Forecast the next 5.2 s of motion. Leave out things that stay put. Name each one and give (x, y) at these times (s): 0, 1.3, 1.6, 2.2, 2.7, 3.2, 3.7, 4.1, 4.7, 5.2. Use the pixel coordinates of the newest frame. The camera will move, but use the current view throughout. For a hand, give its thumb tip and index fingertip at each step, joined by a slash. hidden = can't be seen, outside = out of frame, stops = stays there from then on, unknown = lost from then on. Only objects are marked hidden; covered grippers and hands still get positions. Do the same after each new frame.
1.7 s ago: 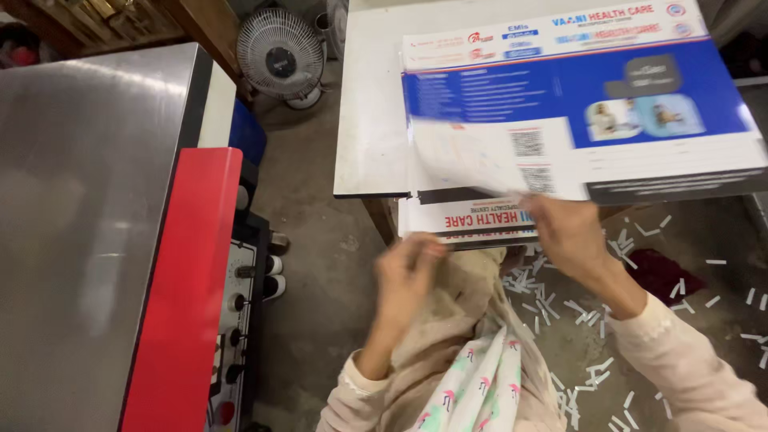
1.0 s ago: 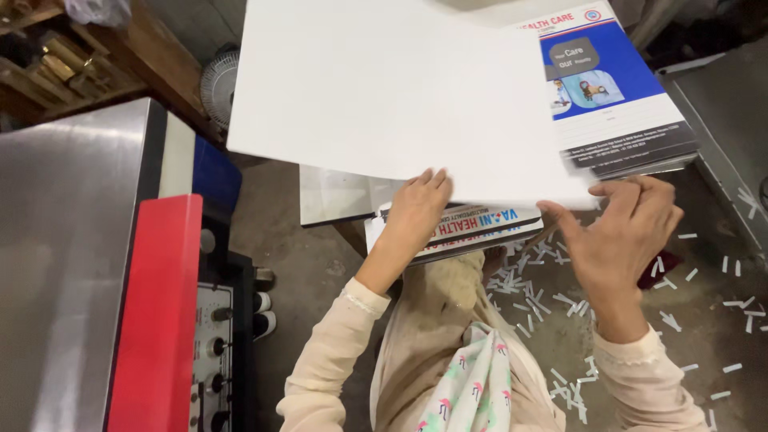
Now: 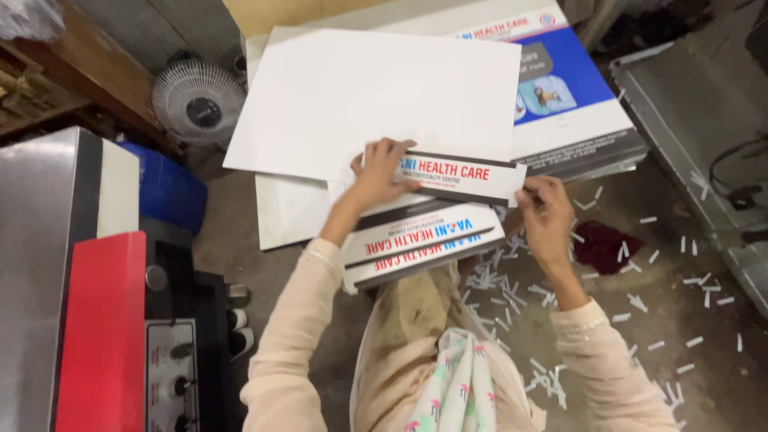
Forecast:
printed health care card folder: (378, 108) (458, 108) (462, 115) (474, 116) (475, 117) (476, 118) (473, 116) (457, 126) (317, 144) (317, 138)
left hand: (411, 182)/(408, 150) (385, 228)/(368, 168) (391, 230)/(392, 208) (394, 222)/(398, 206) (394, 226)/(399, 208) (394, 224)/(398, 211) (394, 218)/(394, 205) (404, 239)/(407, 240) (379, 183)/(352, 161) (372, 180)/(360, 147)
right hand: (519, 193)/(524, 182) (399, 222)/(395, 208) (407, 214)/(411, 207) (396, 217)/(396, 211) (397, 217)/(396, 212) (396, 219)/(398, 213) (577, 182)/(599, 165) (449, 241)/(443, 234) (480, 178)/(489, 180) (389, 194)/(398, 128)

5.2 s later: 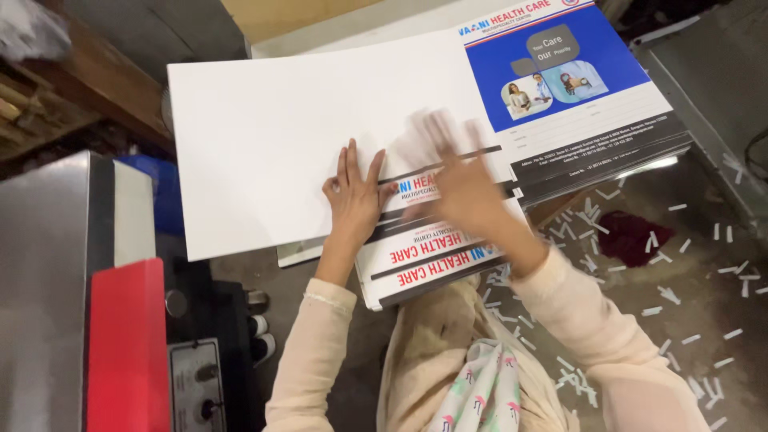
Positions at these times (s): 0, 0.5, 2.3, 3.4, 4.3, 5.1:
printed health care card folder: (336, 146) (358, 162) hidden hidden hidden hidden
printed health care card folder: (540, 108) (540, 108) (499, 129) (556, 71) (403, 121) (387, 124)
left hand: (394, 186)/(380, 152) (450, 254)/(426, 184) unknown
right hand: (413, 202)/(421, 133) (473, 258)/(481, 186) (488, 280)/(479, 250) (639, 164)/(653, 147) (540, 197)/(556, 174) (529, 167)/(532, 156)

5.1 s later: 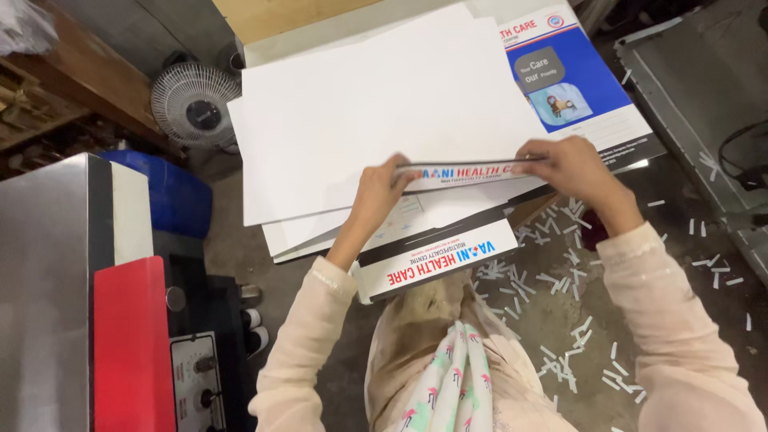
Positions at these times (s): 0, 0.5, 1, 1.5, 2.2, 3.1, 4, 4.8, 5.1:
printed health care card folder: (384, 126) (384, 119) (418, 109) (537, 67) (497, 79) (494, 91) (492, 98) (385, 98) (329, 144)
white tape backing strip: hidden hidden hidden hidden hidden hidden (422, 186) (646, 143) (646, 143)
left hand: (415, 177)/(406, 168) (445, 167)/(431, 134) (390, 159)/(400, 142) (372, 125)/(376, 83) (414, 197)/(398, 159) (416, 193)/(421, 185) (415, 197)/(420, 186) (457, 218)/(444, 224) (459, 217)/(439, 214)
right hand: (517, 170)/(520, 160) (484, 157)/(489, 121) (562, 206)/(555, 194) (447, 206)/(429, 199) (429, 196)/(429, 181) (419, 188)/(423, 185) (432, 187)/(435, 183) (480, 208)/(487, 204) (476, 210)/(474, 203)

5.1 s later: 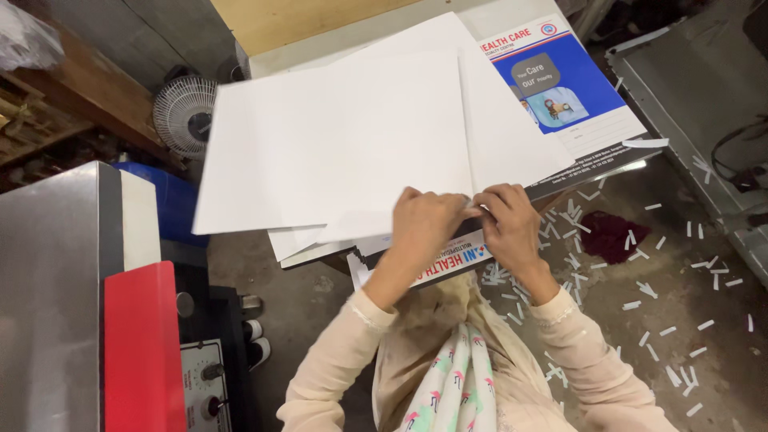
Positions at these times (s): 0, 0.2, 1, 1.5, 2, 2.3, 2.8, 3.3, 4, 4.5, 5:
printed health care card folder: (336, 144) (332, 148) (341, 153) (349, 150) (139, 303) (80, 344) hidden hidden hidden hidden hidden
printed health care card folder: (504, 126) (504, 126) (504, 126) (504, 126) (504, 126) (399, 130) (404, 146) (401, 143) (370, 128) (368, 139) (405, 117)
left hand: (467, 214)/(447, 211) (396, 206)/(373, 180) (380, 200)/(354, 168) (273, 220)/(235, 227) (309, 244)/(289, 234) (339, 252)/(316, 232) (383, 244)/(347, 199) (444, 274)/(431, 219) (426, 184)/(406, 185) (424, 175)/(407, 145) (396, 168)/(405, 164)
right hand: (483, 207)/(480, 200) (481, 197)/(482, 193) (403, 194)/(409, 133) (446, 212)/(442, 179) (272, 339)/(256, 299) (251, 384)/(233, 285) (473, 295)/(474, 226) (478, 271)/(448, 231) (470, 178)/(471, 173) (490, 167)/(486, 128) (545, 223)/(546, 210)

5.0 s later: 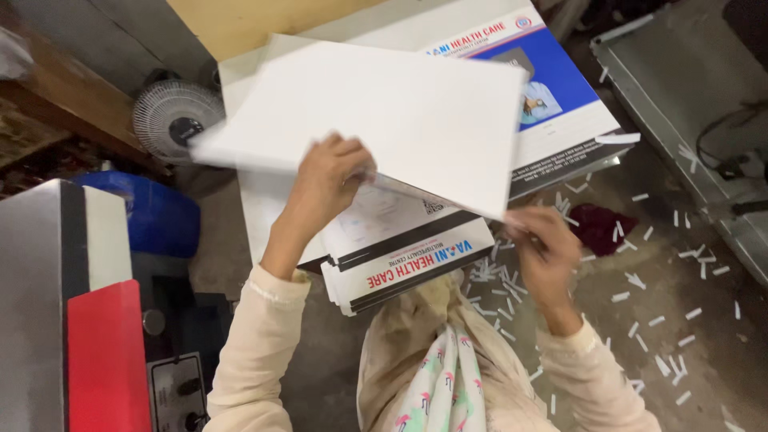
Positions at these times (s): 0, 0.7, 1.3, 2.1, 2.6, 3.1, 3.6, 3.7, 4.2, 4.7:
printed health care card folder: (378, 120) (444, 84) (460, 99) (458, 99) (458, 98) (454, 101) (394, 100) (375, 102) (338, 129) (323, 141)
left hand: (361, 177)/(368, 173) (390, 227)/(391, 213) (386, 223)/(372, 170) (392, 214)/(398, 199) (390, 213)/(395, 202) (393, 209)/(392, 201) (418, 222)/(411, 227) (425, 226)/(414, 222) (371, 189)/(338, 157) (369, 195)/(339, 168)
right hand: (512, 227)/(511, 215) (412, 207)/(403, 204) (404, 208)/(399, 195) (395, 203)/(395, 198) (395, 202)/(394, 197) (507, 175)/(517, 171) (438, 225)/(434, 221) (448, 223)/(447, 220) (471, 194)/(480, 193) (389, 192)/(395, 131)

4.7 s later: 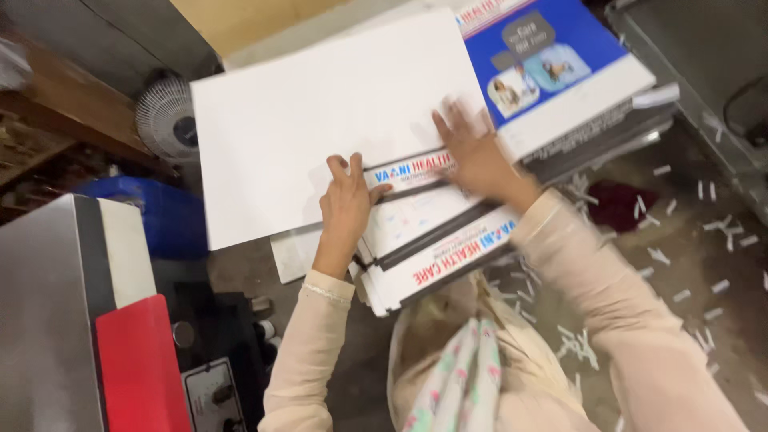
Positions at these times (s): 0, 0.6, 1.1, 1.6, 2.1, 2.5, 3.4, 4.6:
printed health care card folder: (336, 132) (376, 120) (389, 134) (227, 116) hidden hidden hidden hidden
printed health care card folder: (534, 96) (534, 96) (534, 96) (534, 96) (534, 96) (496, 107) (346, 120) (350, 129)
left hand: (391, 186)/(357, 160) (388, 169)/(372, 141) (305, 186)/(260, 192) (213, 205)/(213, 212) (97, 383)/(88, 398) (195, 385)/(157, 403) (400, 201)/(425, 173) (385, 214)/(377, 195)
right hand: (412, 183)/(416, 117) (469, 279)/(475, 205) (489, 271)/(475, 237) (503, 271)/(500, 226) (483, 273)/(473, 205) (475, 243)/(459, 221) (491, 213)/(502, 184) (528, 161)/(525, 148)

